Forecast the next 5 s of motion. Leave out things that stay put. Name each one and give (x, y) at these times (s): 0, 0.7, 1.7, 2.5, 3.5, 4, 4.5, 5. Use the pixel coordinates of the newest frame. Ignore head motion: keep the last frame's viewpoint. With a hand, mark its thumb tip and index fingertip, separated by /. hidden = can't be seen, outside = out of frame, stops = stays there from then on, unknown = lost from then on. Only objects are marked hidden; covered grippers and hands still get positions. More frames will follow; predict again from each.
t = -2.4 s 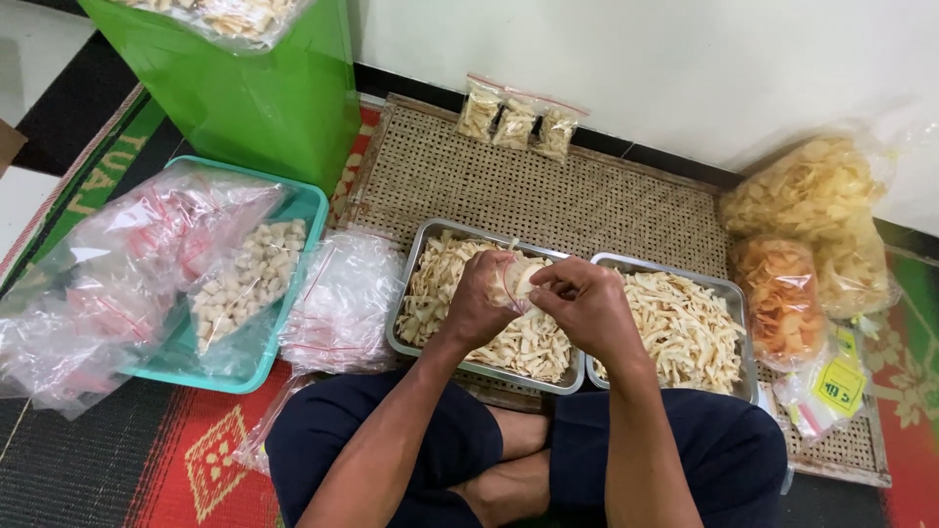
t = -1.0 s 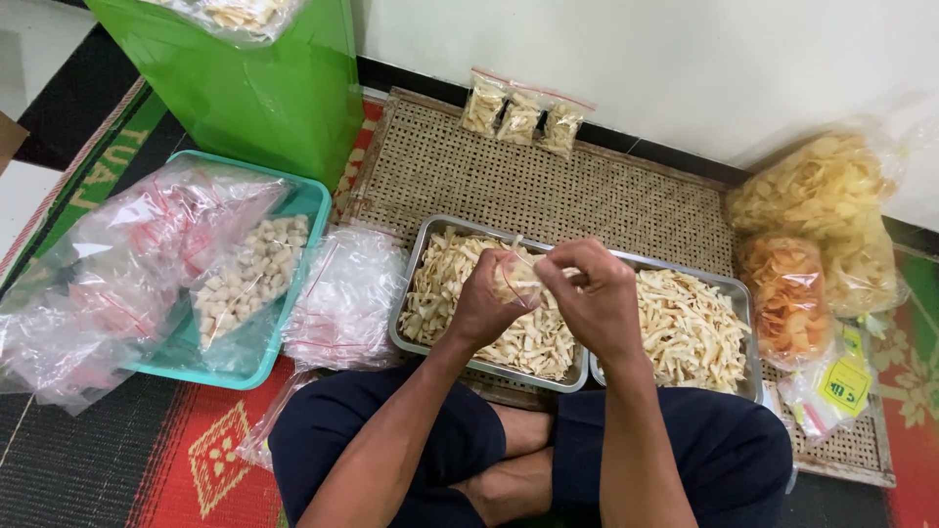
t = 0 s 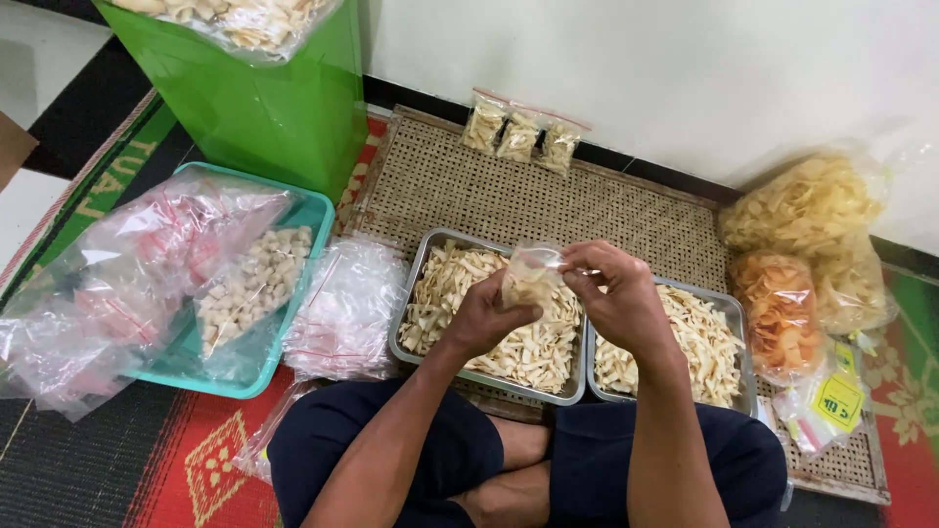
small clear zip bag of chips: (530, 279) (530, 280) (533, 298) (504, 281) (518, 289) (513, 288) (536, 283) (533, 282)
left hand: (542, 315)/(537, 289) (535, 309)/(510, 255) (553, 340)/(538, 265) (543, 301)/(507, 252) (540, 310)/(511, 267) (538, 311)/(508, 266) (547, 314)/(526, 284) (536, 302)/(522, 279)
right hand: (563, 274)/(562, 273) (569, 276)/(568, 276) (558, 303)/(550, 301) (514, 353)/(511, 330) (529, 300)/(535, 290) (521, 309)/(532, 290) (556, 276)/(557, 263) (550, 286)/(538, 266)

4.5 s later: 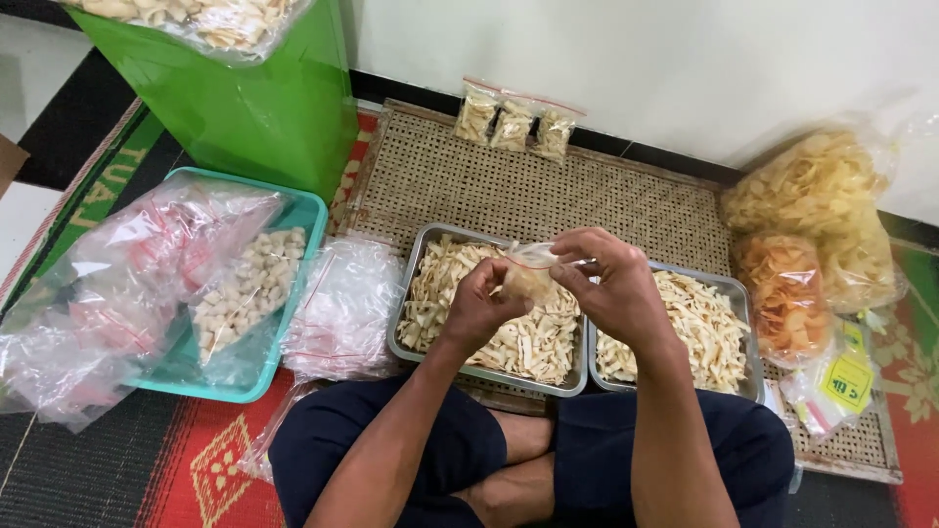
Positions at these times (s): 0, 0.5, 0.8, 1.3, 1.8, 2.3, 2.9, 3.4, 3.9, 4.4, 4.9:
small clear zip bag of chips: (530, 276) (527, 275) (526, 270) (504, 271) (477, 266) (496, 275) (513, 287) stops
pinch of pale chip strips: hidden hidden hidden hidden hidden hidden (556, 275) (519, 275) hidden hidden hidden
left hand: (543, 306)/(521, 277) (531, 295)/(516, 272) (542, 310)/(505, 247) (525, 292)/(488, 240) (510, 276)/(472, 244) (530, 293)/(494, 246) (539, 309)/(507, 267) (541, 313)/(513, 274) (543, 309)/(511, 275) (532, 308)/(505, 276) (531, 301)/(501, 273)
right hand: (549, 268)/(550, 254) (544, 278)/(532, 259) (555, 266)/(559, 261) (511, 294)/(515, 296) (526, 330)/(532, 320) (527, 351)/(526, 338) (548, 279)/(566, 261) (524, 284)/(524, 258) (511, 319)/(518, 300) (504, 303)/(518, 299) (492, 302)/(503, 292)

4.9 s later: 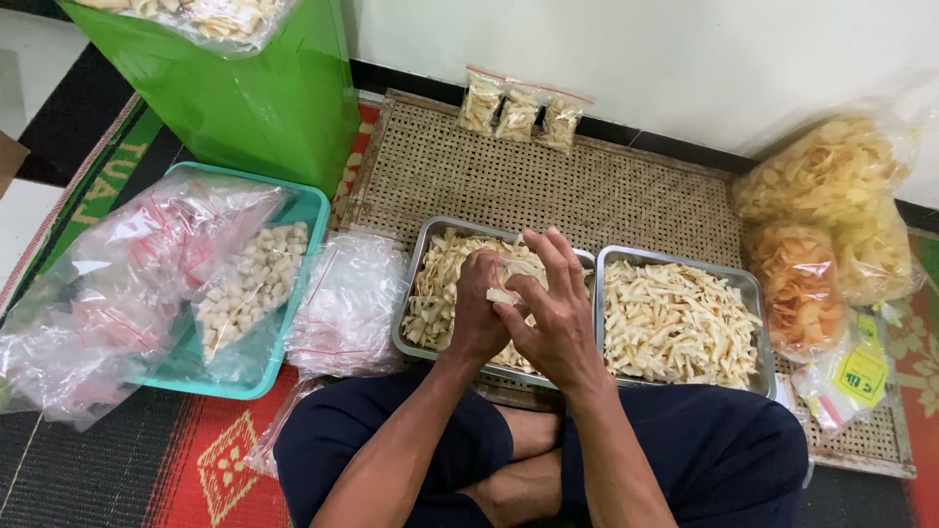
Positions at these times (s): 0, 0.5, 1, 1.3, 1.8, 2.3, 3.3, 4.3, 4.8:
small clear zip bag of chips: (515, 279) (513, 278) (517, 271) (526, 268) (519, 258) (483, 260) (502, 273) (507, 265) (535, 290)
left hand: (536, 297)/(506, 269) (538, 285)/(502, 265) (570, 313)/(522, 245) (552, 308)/(541, 268) (551, 300)/(501, 232) (528, 278)/(478, 229) (529, 287)/(495, 253) (537, 290)/(501, 246) (533, 308)/(546, 259)
right hand: (496, 300)/(507, 289) (536, 271)/(538, 277) (540, 270)/(541, 268) (546, 264)/(546, 252) (555, 253)/(553, 260) (539, 294)/(542, 295) (555, 295)/(565, 278) (525, 274)/(531, 283) (554, 270)/(563, 273)

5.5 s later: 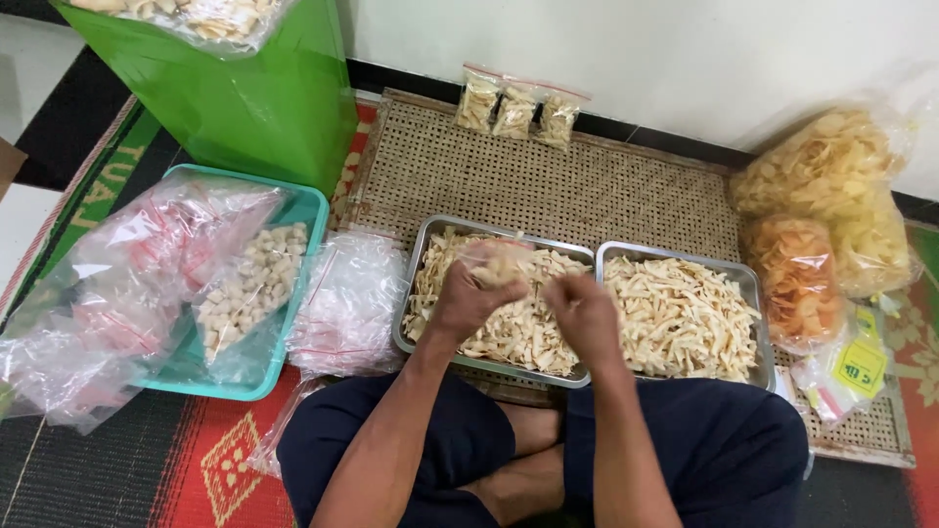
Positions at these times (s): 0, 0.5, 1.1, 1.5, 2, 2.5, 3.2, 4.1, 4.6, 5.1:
small clear zip bag of chips: (494, 263) (491, 261) (501, 277) (511, 281) (515, 287) (519, 283) (537, 281) (582, 273) (577, 261) (569, 243)
left hand: (538, 294)/(524, 265) (531, 285)/(503, 255) (538, 304)/(515, 273) (537, 310)/(518, 282) (541, 318)/(526, 290) (546, 316)/(524, 282) (555, 319)/(517, 243) unknown
right hand: (538, 294)/(548, 288) (509, 348)/(516, 340) (548, 310)/(553, 312) (522, 288)/(515, 281) (530, 282)/(531, 285) (536, 297)/(515, 262) (562, 287)/(562, 292) (603, 275)/(601, 278) (599, 255)/(597, 262) (584, 240)/(589, 242)

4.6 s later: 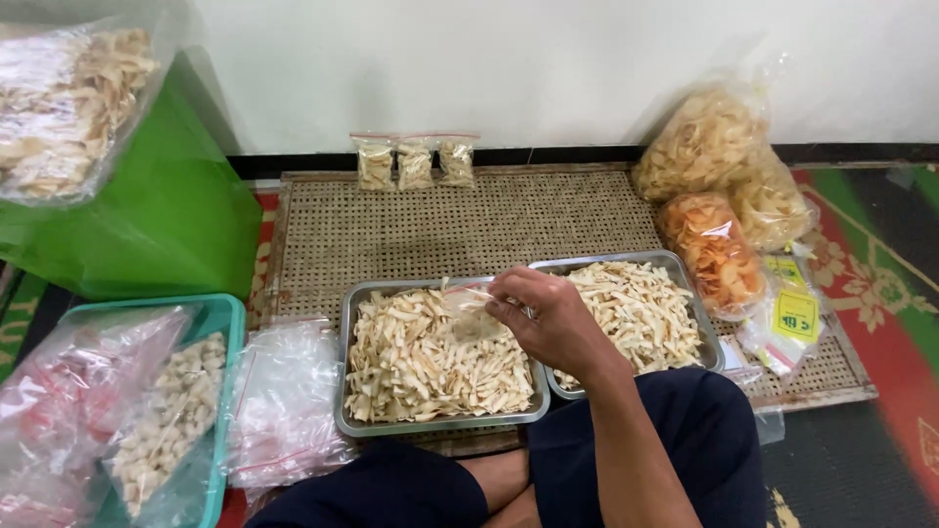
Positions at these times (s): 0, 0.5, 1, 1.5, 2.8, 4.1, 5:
small clear zip bag of chips: (471, 312) (450, 303) (423, 330) (414, 337) (405, 337) (391, 314) (407, 332)
right hand: (490, 301)/(490, 308) (462, 296)/(468, 296) (449, 316)/(447, 296) (454, 393)/(455, 387) (433, 342)/(425, 342) (453, 405)/(457, 378) (471, 307)/(468, 302)

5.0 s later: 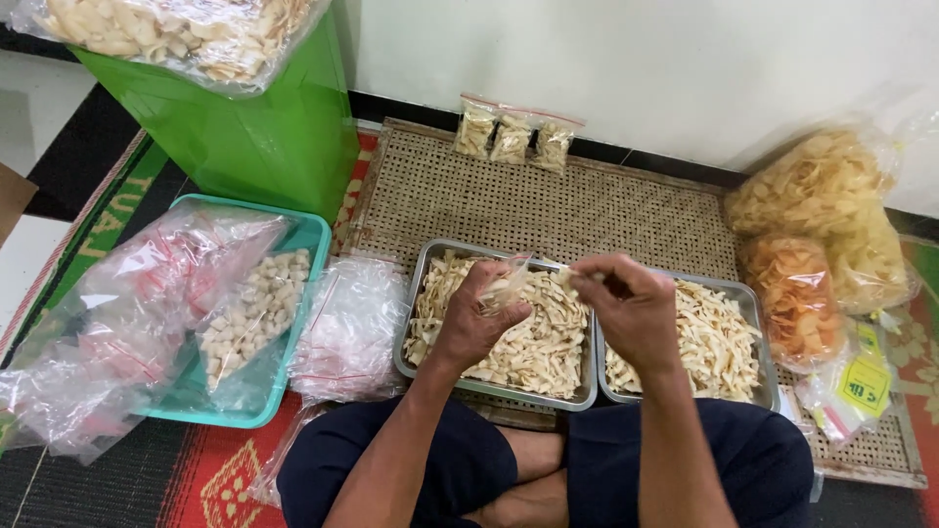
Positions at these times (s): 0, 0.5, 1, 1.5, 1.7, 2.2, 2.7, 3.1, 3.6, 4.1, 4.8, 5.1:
small clear zip bag of chips: (502, 286) (509, 290) (512, 298) (513, 294) (514, 301) (505, 286) (503, 292) (505, 299) (516, 303) (506, 306) (514, 300) (523, 305)
pinch of pale chip strips: (565, 276) (526, 271) hidden hidden hidden hidden hidden hidden hidden hidden hidden hidden
pinch of pale chip strips: hidden hidden hidden hidden hidden hidden (539, 349) (564, 337) (540, 287) hidden hidden hidden
left hand: (537, 305)/(515, 266) (540, 315)/(515, 277) (542, 324)/(524, 284) (541, 327)/(525, 279) (544, 332)/(529, 287) (537, 328)/(517, 292) (543, 324)/(523, 273) (527, 317)/(508, 291) (536, 327)/(519, 286) (537, 323)/(521, 288) (546, 340)/(526, 279) (542, 339)/(533, 292)
right hand: (572, 278)/(572, 272) (552, 295)/(553, 309) (522, 298)/(513, 299) (531, 302)/(531, 295) (527, 300)/(524, 300) (554, 347)/(551, 333) (536, 357)/(533, 346) (555, 343)/(558, 329) (536, 296)/(537, 277) (509, 310)/(500, 298) (529, 303)/(532, 308) (519, 311)/(521, 301)

